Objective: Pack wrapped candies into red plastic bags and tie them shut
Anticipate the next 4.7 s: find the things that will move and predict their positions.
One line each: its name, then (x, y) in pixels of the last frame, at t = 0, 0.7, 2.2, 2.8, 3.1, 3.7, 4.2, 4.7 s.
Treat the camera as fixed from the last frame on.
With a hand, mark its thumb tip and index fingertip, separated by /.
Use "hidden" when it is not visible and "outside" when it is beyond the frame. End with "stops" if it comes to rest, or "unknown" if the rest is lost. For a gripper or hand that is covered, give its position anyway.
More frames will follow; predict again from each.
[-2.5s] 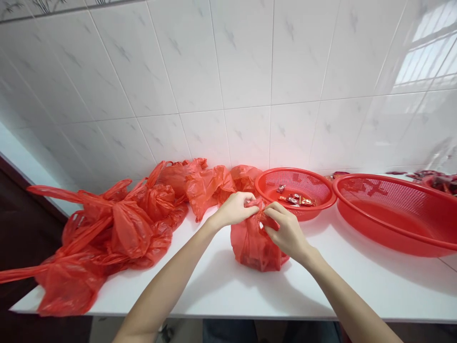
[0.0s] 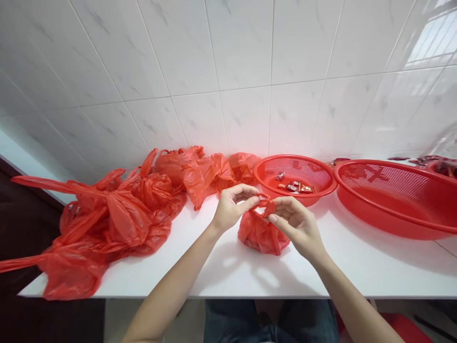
red plastic bag filled with candies: (263, 232) (259, 236) (260, 247) (261, 246) (260, 249) (262, 252) (263, 260) (263, 256)
left hand: (260, 198)/(257, 193) (266, 206)/(264, 196) (252, 182)/(247, 172) (249, 183)/(247, 175) (248, 185)/(244, 176) (243, 187)/(240, 177) (240, 187)/(236, 177) (239, 187)/(234, 179)
right hand: (271, 215)/(273, 206) (261, 207)/(265, 205) (254, 217)/(259, 224) (254, 216)/(258, 218) (254, 227)/(262, 228) (250, 224)/(258, 230) (248, 228)/(253, 226) (248, 228)/(257, 230)

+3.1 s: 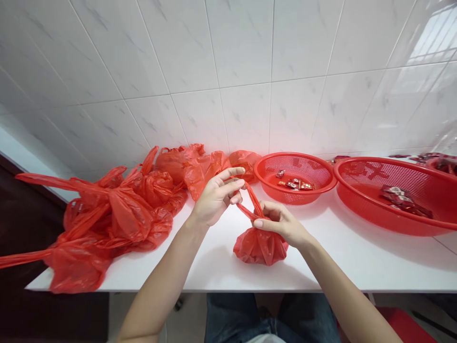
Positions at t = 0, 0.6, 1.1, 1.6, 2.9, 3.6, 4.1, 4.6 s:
red plastic bag filled with candies: (260, 244) (262, 247) (263, 254) (262, 250) hidden (116, 190) stops
left hand: (248, 182)/(244, 173) (243, 184)/(240, 174) (240, 183)/(236, 174) (239, 184)/(234, 176) unknown
right hand: (254, 222)/(262, 224) (250, 219)/(258, 226) (248, 224)/(253, 222) (248, 224)/(257, 226) (301, 263)/(299, 263) (298, 261)/(297, 265) (297, 260)/(298, 265) (296, 257)/(296, 264)

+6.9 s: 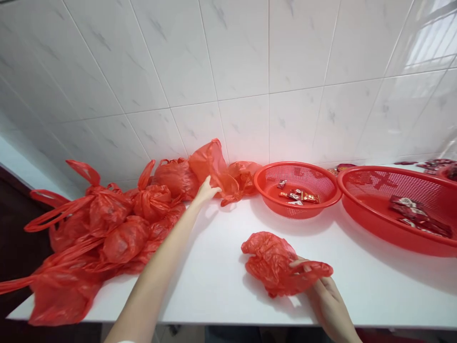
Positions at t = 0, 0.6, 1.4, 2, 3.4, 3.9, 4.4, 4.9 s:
red plastic bag: (277, 265) (283, 260) (289, 250) (288, 250) (259, 230) (267, 227) (253, 209) (255, 214)
empty red plastic bag: (214, 170) (223, 179) stops
left hand: (222, 191)/(217, 176) (267, 249)/(269, 227) (250, 225)/(250, 217) (260, 228)/(264, 229) (229, 216)/(224, 207) (235, 221)/(236, 212) (214, 202)/(219, 192) (264, 236)/(277, 227)
right hand: (306, 267)/(291, 268) (314, 262)/(300, 258) (331, 256)/(334, 257) (308, 263)/(301, 250) (309, 272)/(306, 266) (324, 256)/(322, 254) (302, 209)/(300, 198) (290, 219)/(285, 205)

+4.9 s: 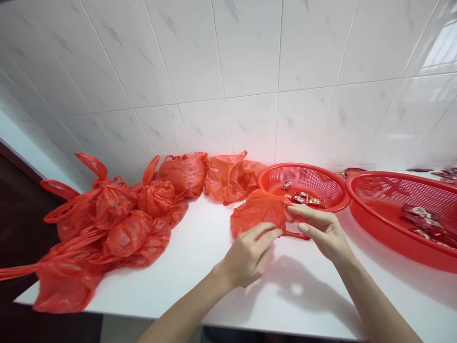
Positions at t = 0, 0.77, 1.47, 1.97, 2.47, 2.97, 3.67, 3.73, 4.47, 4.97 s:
red plastic bag: (257, 215) (254, 234) (262, 239) (268, 242) (271, 245) (268, 240) (266, 242) (266, 242) (268, 243) (270, 243)
left hand: (266, 239)/(280, 230) (239, 238)/(231, 240) (239, 246)/(236, 243) (249, 245)/(258, 255) (253, 254)/(263, 247) (266, 268)/(277, 265) (263, 270)/(273, 264) (263, 272)/(273, 264) (266, 271)/(274, 260) (252, 249)/(262, 251)
right hand: (295, 223)/(290, 208) (306, 212)/(299, 211) (283, 248)/(289, 247) (281, 247)/(286, 237) (293, 259)/(293, 242) (293, 256)/(292, 238) (296, 258)/(293, 241) (295, 260)/(293, 240) stops

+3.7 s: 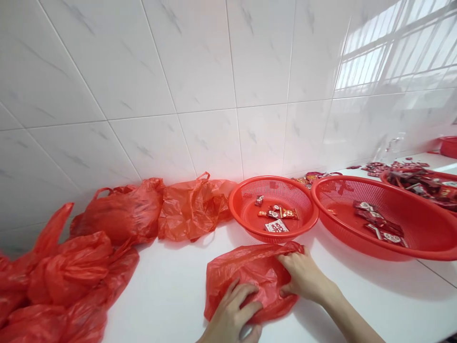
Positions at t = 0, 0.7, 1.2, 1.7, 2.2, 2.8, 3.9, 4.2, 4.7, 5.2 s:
red plastic bag: (250, 280) (253, 281) (254, 280) (259, 277) (263, 277) (260, 272) (257, 272) stops
small red plastic colander: (274, 208) (274, 208) (274, 208) (274, 208) (274, 208) (274, 206) (261, 205) (261, 202) (263, 195) (263, 190)
small batch of wrapped candies: (275, 217) (275, 217) (275, 217) (275, 217) (275, 217) (275, 217) (266, 210) (266, 208) (264, 214) (263, 210)
left hand: (252, 325)/(262, 309) (256, 323)/(262, 303) (234, 300)/(248, 299) (229, 284)/(240, 273) (228, 287)/(231, 254) (229, 267)/(226, 251) (221, 271)/(221, 250) (222, 277)/(225, 249) (220, 281)/(229, 249) (219, 280)/(227, 243)
right hand: (285, 295)/(278, 269) (283, 295)/(278, 267) (287, 296)/(278, 266) (285, 294)/(276, 263) (279, 261)/(275, 255) (281, 226)/(278, 246) (281, 237)/(286, 247) (281, 237)/(286, 241) (285, 238)/(289, 239) (285, 238)/(288, 239)

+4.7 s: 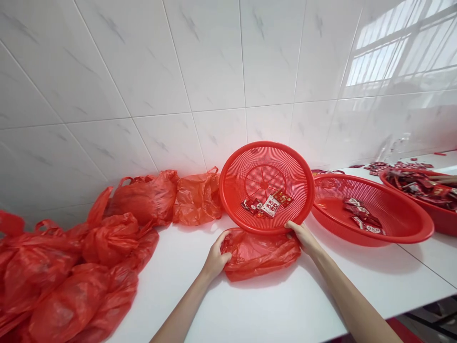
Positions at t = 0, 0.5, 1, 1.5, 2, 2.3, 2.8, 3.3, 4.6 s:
small red plastic colander: (266, 188) (267, 183) (256, 190) (255, 193) (270, 185) (261, 186) (266, 196) (261, 196) (261, 196)
small batch of wrapped candies: (267, 204) (266, 200) (256, 210) (243, 239) (249, 251) stops
left hand: (228, 257)/(236, 233) (227, 256)/(234, 228) (227, 257)/(235, 230) (230, 257)/(236, 230) (227, 256)/(232, 227) (227, 253)/(229, 228) (227, 252)/(229, 229) (227, 252)/(228, 228) (238, 249)/(235, 244)
right hand: (285, 225)/(288, 226) (285, 225)/(288, 226) (283, 226)/(285, 228) (285, 222)/(288, 227) (287, 220)/(293, 228) (281, 221)/(289, 231) (281, 215)/(277, 231) (278, 216)/(279, 232) (261, 243)/(261, 238)

